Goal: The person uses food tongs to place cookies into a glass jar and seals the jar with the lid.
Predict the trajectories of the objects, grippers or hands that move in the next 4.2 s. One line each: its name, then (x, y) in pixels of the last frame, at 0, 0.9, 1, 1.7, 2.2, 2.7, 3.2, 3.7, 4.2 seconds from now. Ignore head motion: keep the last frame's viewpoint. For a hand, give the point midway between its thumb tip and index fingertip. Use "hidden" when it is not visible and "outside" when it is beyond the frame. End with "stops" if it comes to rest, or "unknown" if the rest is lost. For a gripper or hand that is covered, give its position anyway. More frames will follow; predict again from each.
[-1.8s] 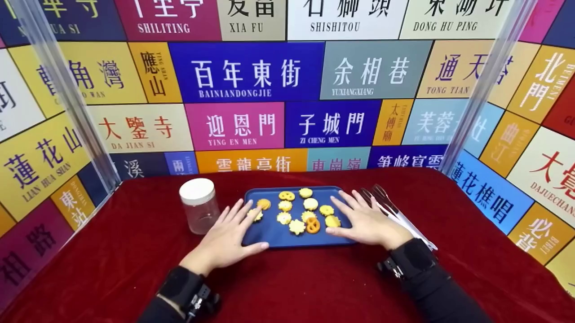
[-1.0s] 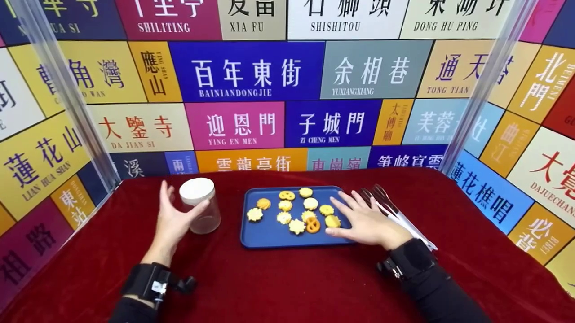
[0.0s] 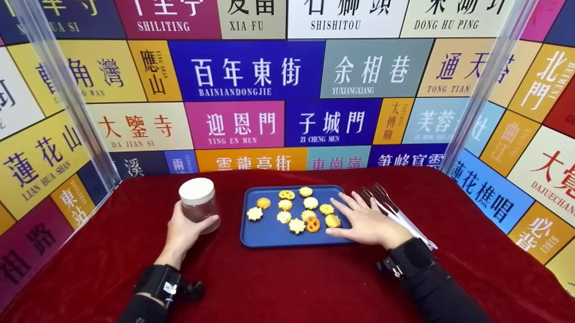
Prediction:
clear glass jar: (201, 212) (253, 212) (273, 226) (297, 264) stops
white round jar lid: (197, 190) (247, 188) (268, 200) (298, 238) stops
left hand: (209, 203) (262, 203) (283, 213) (308, 249) stops

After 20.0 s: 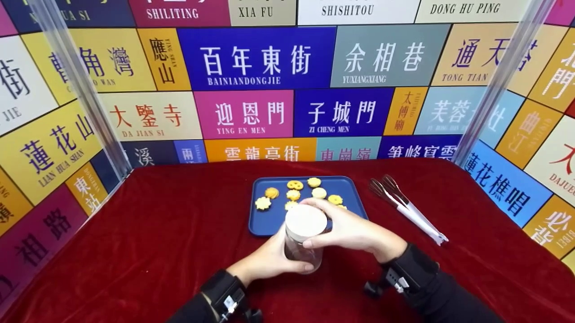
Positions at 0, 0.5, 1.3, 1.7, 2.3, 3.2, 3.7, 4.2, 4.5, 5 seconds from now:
white round jar lid: (306, 222) (306, 222) (306, 221) (306, 221) (307, 220) (333, 190) (342, 195) (344, 204) (342, 229) (347, 252)
right hand: (306, 219) (307, 217) (306, 220) (307, 218) (308, 218) (333, 182) (338, 187) (345, 203) (345, 231) (351, 253)

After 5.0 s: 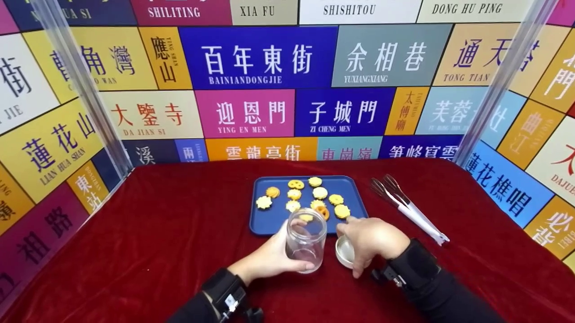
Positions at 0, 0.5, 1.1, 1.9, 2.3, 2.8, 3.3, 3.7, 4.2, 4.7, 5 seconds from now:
metal food tongs with white handle: (410, 208) (410, 208) (410, 208) (408, 207) (411, 201) (392, 190) (382, 207) (377, 212) (378, 213) (380, 204) (380, 196)
round yellow cookie: (342, 211) (342, 211) (342, 211) (342, 211) (342, 211) (342, 211) (342, 211) (342, 211) (340, 211) (342, 200) (341, 190)
right hand: (352, 253) (352, 256) (393, 197) (411, 207) (417, 199) (393, 196) (388, 213) (383, 218) (384, 219) (384, 209) (385, 201)

